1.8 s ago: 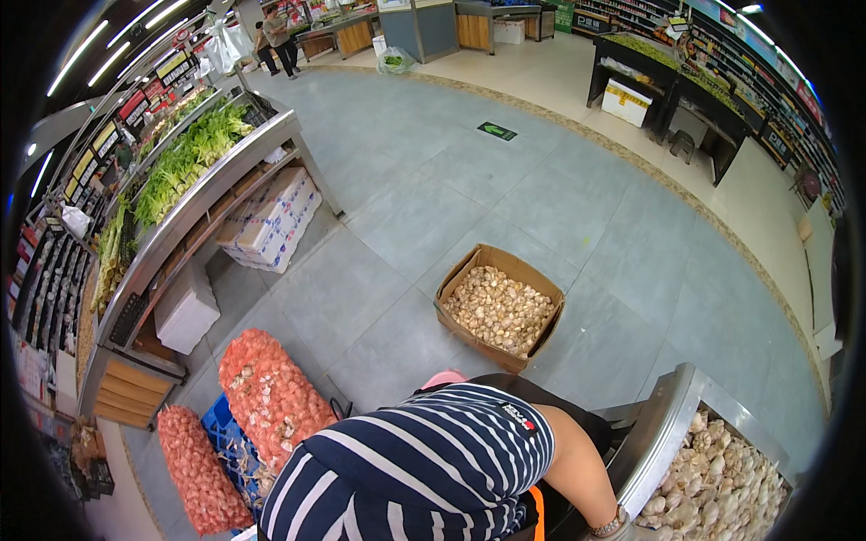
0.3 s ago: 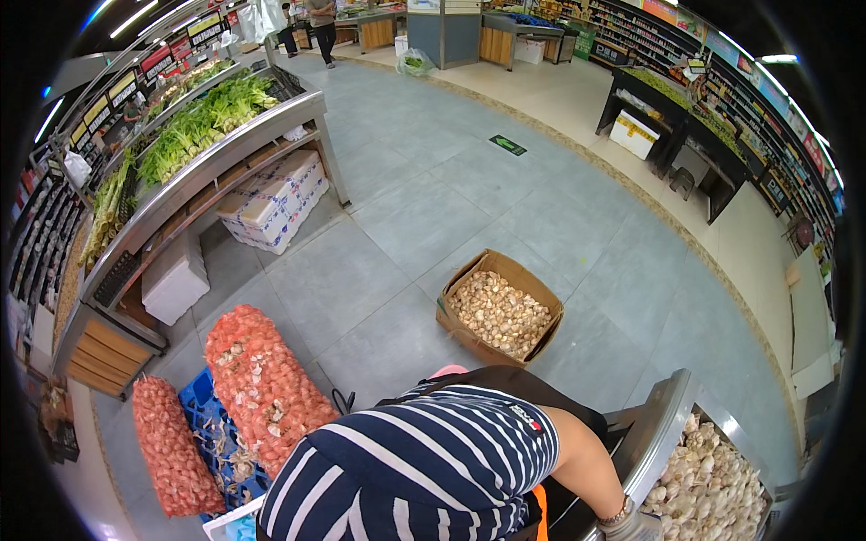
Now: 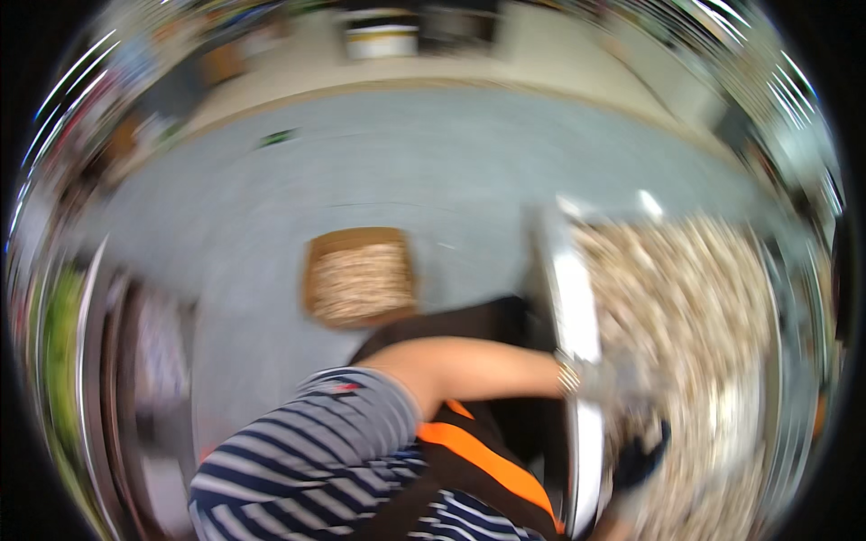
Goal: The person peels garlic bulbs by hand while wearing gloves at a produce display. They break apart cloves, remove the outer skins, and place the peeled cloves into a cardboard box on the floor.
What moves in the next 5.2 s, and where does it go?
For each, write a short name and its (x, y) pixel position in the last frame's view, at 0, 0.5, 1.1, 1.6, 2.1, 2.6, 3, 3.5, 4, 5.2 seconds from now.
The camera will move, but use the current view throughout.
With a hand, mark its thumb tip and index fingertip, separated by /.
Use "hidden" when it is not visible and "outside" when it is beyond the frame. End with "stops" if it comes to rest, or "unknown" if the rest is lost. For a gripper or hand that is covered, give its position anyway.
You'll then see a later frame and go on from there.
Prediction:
white garlic bulb: hidden (679, 402) (692, 351) (686, 360) (679, 369) (673, 377) (670, 410) (666, 383) (662, 424) hidden
small tan garlic bulb: hidden hidden hidden (666, 401) (683, 415) (681, 410) (687, 395) (694, 375) (680, 424) hidden
left hand: (630, 427)/(669, 397) (672, 392)/(689, 377) (705, 341)/(713, 347) (697, 353)/(698, 357) (691, 364)/(697, 367) (672, 402)/(694, 386) (672, 411)/(682, 406) (694, 357)/(701, 368) (699, 397)/(711, 387) (691, 384)/(720, 366)
right hand: (654, 446)/(666, 425) (661, 421)/(686, 399) (619, 408)/(641, 380) (664, 406)/(674, 394) (689, 431)/(693, 409) (685, 425)/(686, 405) (678, 423)/(679, 411) (691, 423)/(689, 401) (696, 427)/(694, 397) (699, 536)/(715, 538)

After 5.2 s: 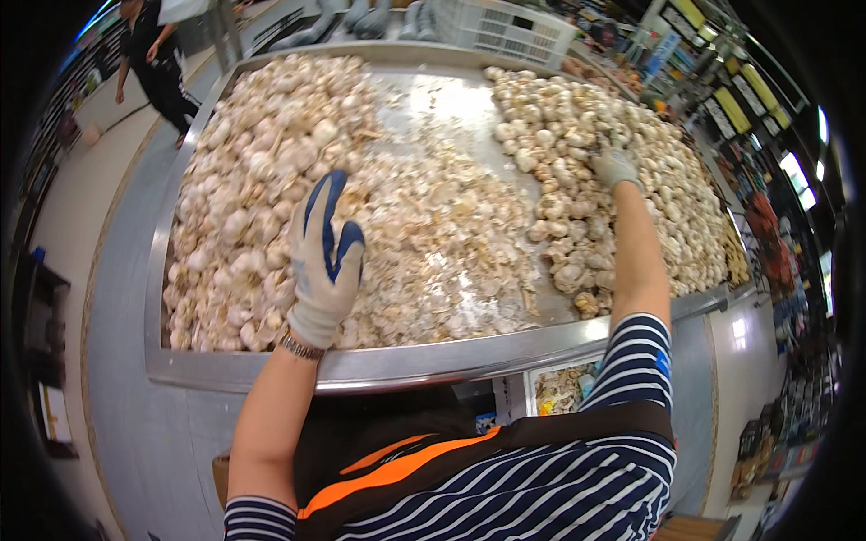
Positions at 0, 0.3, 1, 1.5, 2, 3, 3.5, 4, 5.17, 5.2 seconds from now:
large papery garlic bulb: hidden hidden hidden hidden (354, 252) (369, 210) (387, 214) (356, 241) (353, 253) (353, 252)
left hand: (347, 229)/(333, 181) (304, 218)/(284, 174) (285, 208)/(281, 179) (282, 205)/(279, 178) (298, 209)/(289, 179) (357, 230)/(348, 193) (388, 247)/(360, 184) (377, 240)/(380, 226) (335, 209)/(368, 229) (333, 208)/(368, 226)
right hand: (585, 153)/(595, 130) (522, 152)/(523, 125) (376, 311)/(347, 302) (382, 242)/(368, 237) (378, 251)/(364, 233) (377, 246)/(373, 200) (399, 237)/(380, 212) (382, 265)/(374, 243) (391, 263)/(371, 206) (389, 266)/(367, 208)

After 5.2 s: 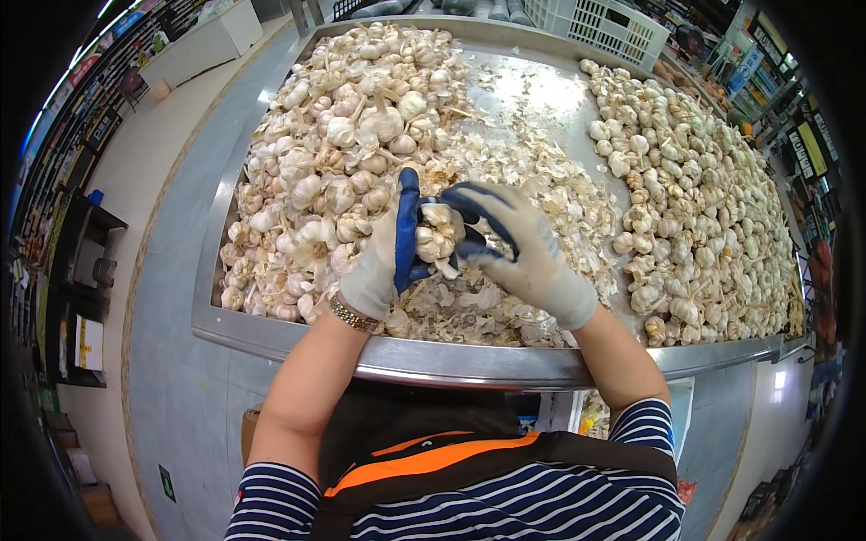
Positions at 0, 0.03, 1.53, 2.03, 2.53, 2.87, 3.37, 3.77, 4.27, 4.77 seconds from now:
left hand: (422, 187)/(455, 213) (420, 186)/(455, 210) (460, 226)/(457, 192) (391, 187)/(375, 152) (365, 173)/(356, 147) (399, 181)/(379, 151) (430, 169)/(409, 150) (450, 168)/(432, 155) (486, 167)/(466, 159) (452, 166)/(432, 141)
right hand: (475, 255)/(463, 190) (472, 258)/(458, 193) (691, 118)/(692, 119) (470, 231)/(445, 202) (463, 215)/(448, 192) (481, 228)/(468, 192) (460, 180)/(463, 153) unknown

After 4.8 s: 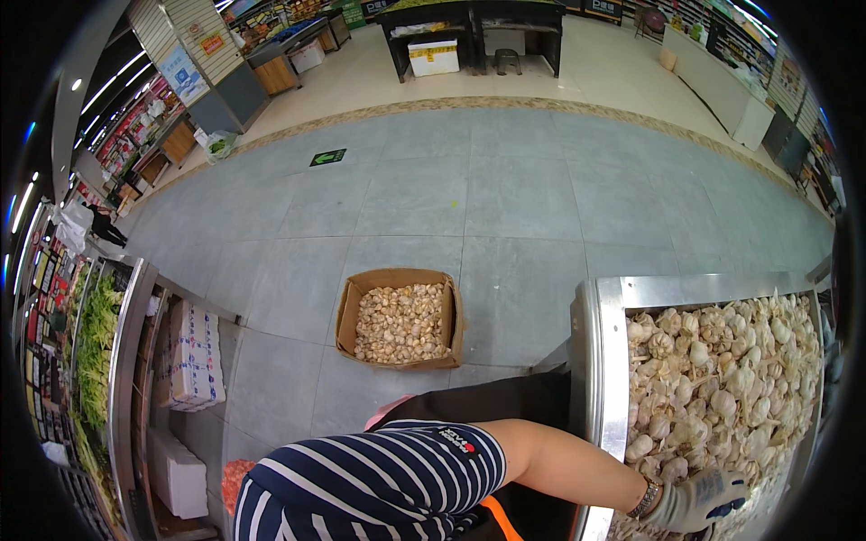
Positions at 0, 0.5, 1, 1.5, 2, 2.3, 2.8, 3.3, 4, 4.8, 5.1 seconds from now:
pinkish garlic bulb: hidden hidden (698, 532) (697, 518) (685, 535) (686, 532) (714, 517) outside hidden hidden hidden
left hand: (722, 515)/(741, 494) (722, 483)/(740, 469) (687, 537)/(723, 509) (675, 534)/(714, 505) outside/(709, 524) outside/(708, 529) (696, 536)/(738, 509) (701, 523)/(740, 498) (734, 472)/(766, 436) (740, 460)/(762, 433) (735, 480)/(756, 457)
right hand: outside/(717, 532) (686, 536)/(713, 514) (709, 534)/(711, 521) (696, 534)/(701, 523) outside/(704, 537) (694, 539)/(702, 532) (713, 534)/(723, 508) unknown

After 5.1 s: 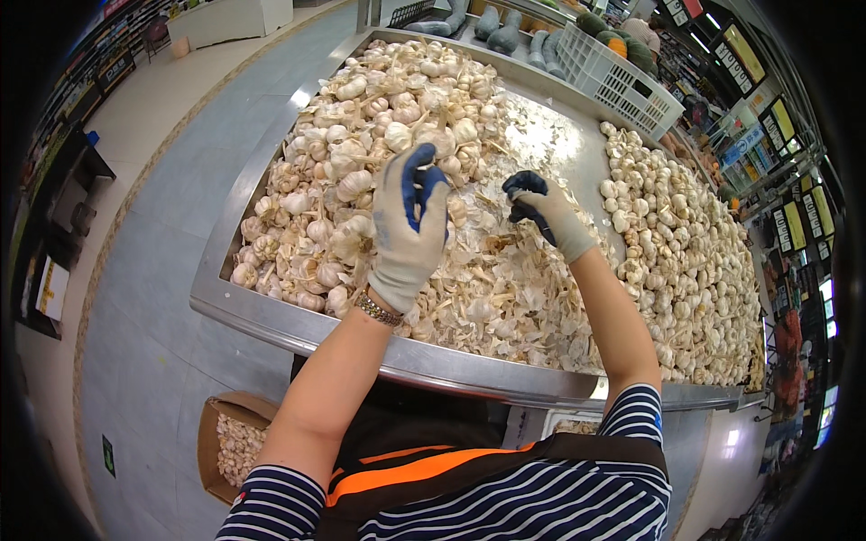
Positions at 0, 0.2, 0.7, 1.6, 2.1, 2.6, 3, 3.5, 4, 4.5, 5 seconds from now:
cream garlic bulb: hidden hidden hidden hidden hidden hidden (475, 245) (567, 194) (627, 161) hidden hidden
handful of garlic cloves: hidden hidden hidden hidden hidden hidden (459, 275) (456, 270) (443, 258) (459, 254) (481, 245)
left hand: (439, 185)/(428, 154) (461, 194)/(469, 181) (427, 185)/(437, 173) (467, 262)/(466, 223) (482, 272)/(444, 229) (454, 214)/(481, 249) (456, 202)/(501, 245) (459, 202)/(493, 233) (451, 210)/(477, 224) (445, 207)/(481, 221) (467, 226)/(490, 224)
right hand: (512, 194)/(505, 183) (508, 182)/(492, 174) (462, 227)/(445, 191) (469, 264)/(478, 230) (467, 271)/(471, 258) (468, 267)/(476, 248) (495, 241)/(495, 231) (510, 231)/(506, 234) (639, 196)/(613, 185) (472, 272)/(471, 227) (502, 242)/(499, 205)

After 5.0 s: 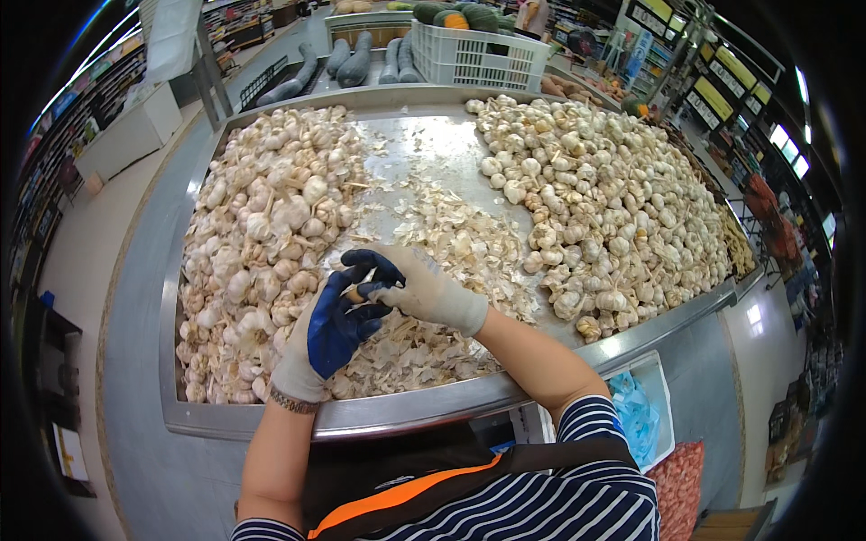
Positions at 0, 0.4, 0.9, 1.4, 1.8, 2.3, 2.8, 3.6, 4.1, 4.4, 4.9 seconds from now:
handful of garlic cloves: (356, 293) hidden hidden hidden (328, 308) (321, 308) (330, 314) (314, 312) (317, 316) (321, 313) (326, 303)
left hand: (333, 284)/(358, 269) (284, 274)/(288, 252) (281, 272)/(290, 250) (325, 282)/(338, 266) (315, 278)/(332, 264) (306, 278)/(328, 266) (327, 284)/(348, 273) (308, 281)/(329, 269) (313, 281)/(334, 268) (319, 284)/(341, 270) (305, 273)/(327, 261)
right hand: (370, 284)/(354, 250) (383, 329)/(370, 327) (420, 248)/(413, 236) (389, 289)/(375, 278) (399, 264)/(390, 244) (385, 285)/(374, 267) (464, 260)/(447, 260) (454, 237)/(440, 223) (447, 258)/(449, 245) (427, 240)/(431, 217) (388, 255)/(369, 235)

